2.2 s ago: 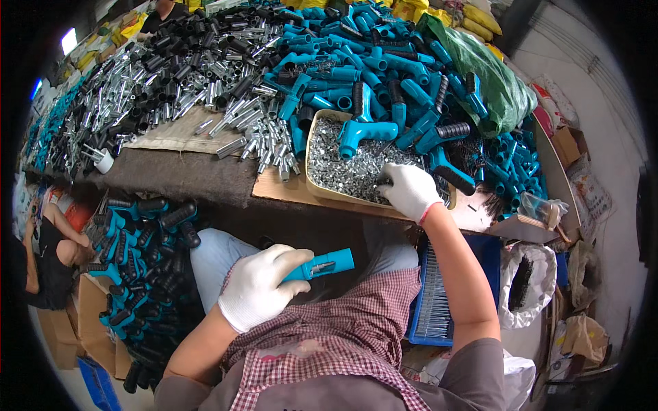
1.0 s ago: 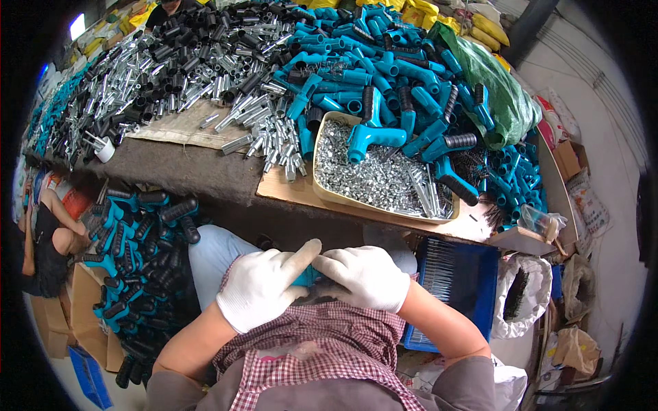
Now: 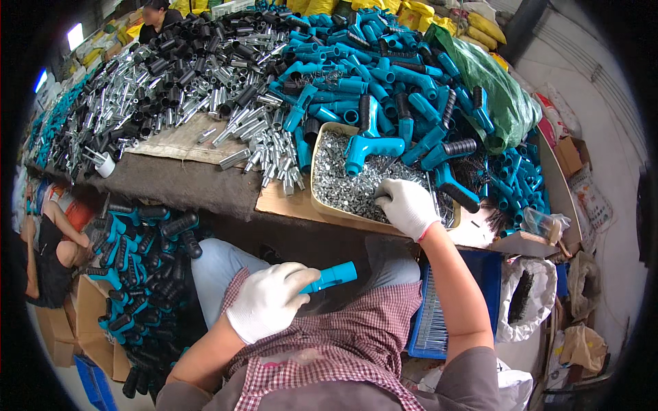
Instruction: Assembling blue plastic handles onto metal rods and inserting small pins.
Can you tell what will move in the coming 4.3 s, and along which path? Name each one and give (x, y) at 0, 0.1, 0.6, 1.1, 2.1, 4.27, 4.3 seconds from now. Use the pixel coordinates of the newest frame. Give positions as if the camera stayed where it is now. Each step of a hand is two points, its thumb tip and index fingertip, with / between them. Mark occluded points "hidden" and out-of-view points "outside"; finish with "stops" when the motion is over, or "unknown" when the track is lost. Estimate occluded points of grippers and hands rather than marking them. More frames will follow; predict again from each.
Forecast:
teal plastic barrel with metal insert: (327, 278) (323, 277) (303, 251) (291, 238) (256, 235) (347, 299) (346, 299)
left hand: (305, 302)/(314, 277) (302, 302)/(309, 276) (289, 279)/(290, 250) (281, 269)/(280, 240) (240, 249)/(256, 233) (359, 320)/(344, 285) (358, 319)/(343, 286)
right hand: (379, 199)/(382, 197) (380, 198)/(382, 196) (387, 182)/(383, 180) (293, 253)/(304, 242) (308, 127)/(312, 123) (427, 209)/(432, 212) (428, 209)/(432, 211)

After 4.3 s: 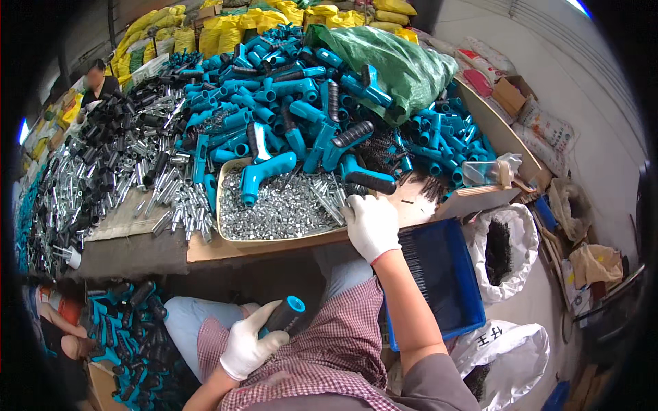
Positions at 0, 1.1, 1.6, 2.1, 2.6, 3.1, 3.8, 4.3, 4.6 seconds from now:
teal plastic barrel with metal insert: (282, 319) (264, 323) (266, 316) (251, 320) (236, 341) (230, 370) (214, 332) (209, 335) (209, 337)
teal pistol-grip handle with black pad: (364, 176) (364, 176) (354, 171) (333, 272) (306, 312) (286, 319) (247, 291) (224, 295) (223, 300)
black plastic sleeve: (285, 316) (274, 317) (273, 311) (257, 314) (246, 336) (246, 364) (221, 323) (212, 327) (212, 330)
coil spring: hidden (302, 304) (296, 289) (277, 291) (267, 327) hidden hidden hidden hidden
left hand: (292, 335)/(281, 306) (278, 341)/(269, 303) (280, 337)/(266, 298) (265, 339)/(248, 301) (248, 359)/(239, 323) (229, 372)/(260, 365) (235, 350)/(228, 329) stops
right hand: (346, 205)/(353, 205) (309, 294)/(299, 292) (360, 190)/(356, 161) (341, 274)/(332, 248) (308, 316)/(291, 298) (295, 354)/(267, 353) (290, 302)/(275, 285) (253, 318)/(240, 304) (253, 314)/(240, 300)

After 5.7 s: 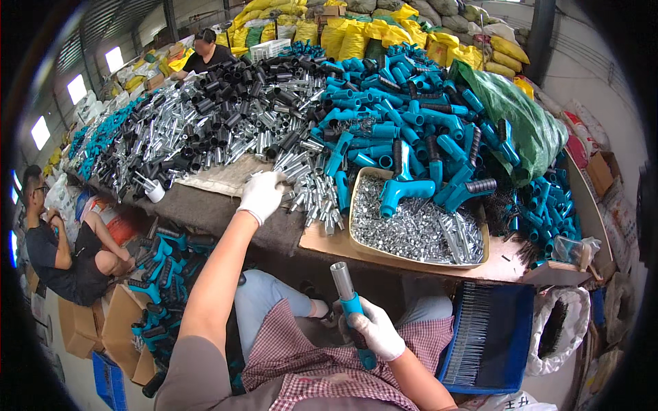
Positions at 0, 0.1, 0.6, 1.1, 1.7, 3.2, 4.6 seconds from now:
teal plastic barrel with metal insert: (352, 308) (349, 311) (348, 314) (348, 323) (359, 340) (365, 340) (345, 317)
teal pistol-grip handle with black pad: (365, 352) (363, 356) (372, 360) (410, 343) (406, 341) (430, 342) (327, 328)
black plastic sleeve: (357, 329) (354, 331) hidden hidden hidden hidden (340, 322)
silver metal nozzle tube: hidden hidden (290, 239) (308, 295) (328, 328) (315, 321) hidden
left hand: (285, 187)/(287, 180) (298, 197)/(296, 194) (282, 229)/(286, 227) (301, 282)/(298, 283) (317, 333)/(325, 324) (316, 334)/(322, 320) (322, 352)/(326, 316)
right hand: (348, 316)/(337, 308) (345, 318)/(335, 309) (337, 320)/(341, 295) (339, 331)/(341, 301) (344, 347)/(340, 330) (351, 346)/(353, 324) (341, 308)/(338, 313)

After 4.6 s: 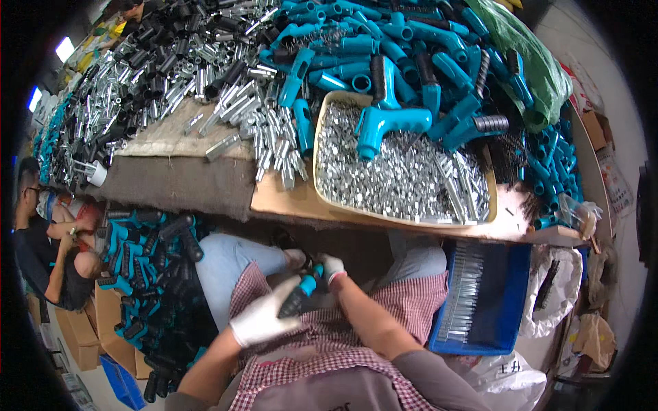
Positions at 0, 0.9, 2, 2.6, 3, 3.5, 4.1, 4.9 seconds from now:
teal plastic barrel with metal insert: (318, 270) hidden (299, 300) (185, 344) hidden hidden hidden hidden
teal pistol-grip handle with black pad: (297, 297) (321, 283) (286, 332) (171, 362) hidden hidden hidden hidden
black plastic sleeve: (314, 276) hidden (298, 310) (182, 349) hidden hidden hidden hidden
slotted metal tube: hidden hidden hidden hidden hidden hidden (189, 162) (305, 309)
left hand: (297, 328)/(294, 283) (323, 294)/(313, 278) (279, 355)/(282, 318) (179, 380)/(170, 355) (231, 380)/(222, 359) (171, 150)/(171, 144) (188, 157)/(187, 141) (322, 327)/(306, 291)
right hand: (313, 255)/(311, 260) (320, 263)/(316, 265) (328, 250)/(322, 249) (286, 263)/(277, 258) (299, 270)/(290, 270) (220, 182)/(215, 177) (235, 209)/(237, 184) (376, 255)/(384, 235)

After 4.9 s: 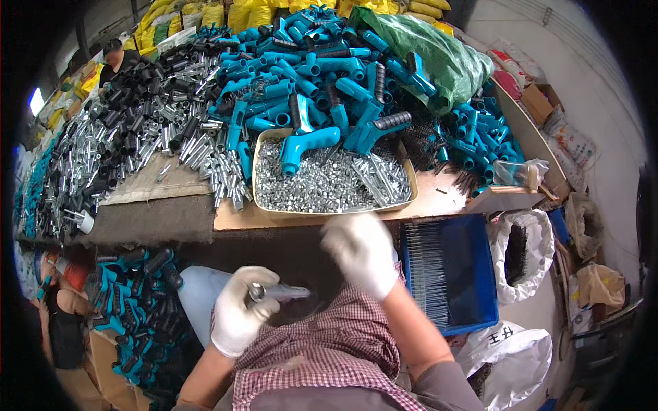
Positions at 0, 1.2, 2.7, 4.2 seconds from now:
slotted metal tube: (269, 294) (289, 325) (281, 306) (252, 320)
short flanged metal sleeve: hidden hidden (298, 290) (274, 304)
thin metal rod: hidden hidden (424, 233) (317, 288)
left hand: (284, 306)/(270, 281) (299, 342)/(307, 313) (287, 323)/(282, 298) (252, 331)/(250, 310)
right hand: (324, 244)/(329, 228) (307, 326)/(301, 293) (420, 238)/(421, 234) (334, 290)/(332, 280)

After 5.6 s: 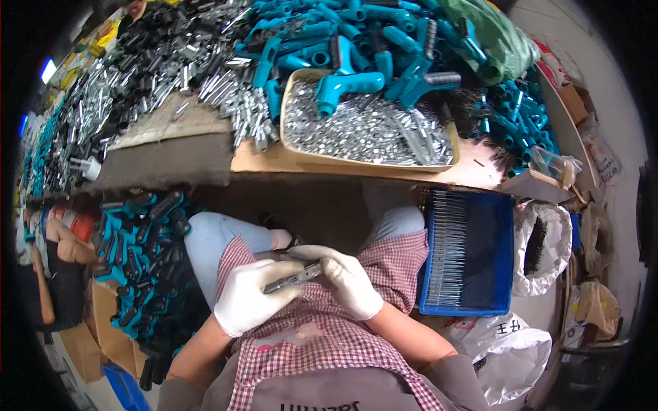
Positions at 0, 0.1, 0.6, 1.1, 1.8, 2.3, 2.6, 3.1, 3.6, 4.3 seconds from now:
slotted metal tube: (290, 281) (292, 275) (296, 268) (293, 264) (292, 273) (274, 267) (273, 283) (271, 301) (276, 307) (311, 285)
short flanged metal sleeve: (317, 269) (317, 266) (321, 255) (318, 253) (317, 261) (302, 251) hidden hidden hidden hidden
teal plastic barrel: hidden hidden hidden hidden (525, 143) (347, 257) (337, 266) (310, 290) (313, 295) (318, 282)
left hand: (296, 293)/(297, 270) (294, 289)/(294, 267) (291, 284)/(290, 264) (290, 282)/(289, 261) (290, 288)/(289, 266) (276, 283)/(272, 258) (273, 301)/(273, 273) (295, 317)/(292, 277) (303, 318)/(303, 283) (313, 308)/(312, 275)
right hand: (329, 264)/(298, 256) (330, 258)/(303, 241) (485, 130)/(487, 127) (509, 115)/(518, 117) (526, 147)/(522, 135) (361, 267)/(357, 251) (351, 280)/(346, 251) (319, 293)/(315, 278) (324, 297)/(317, 277) (436, 134)/(436, 129)

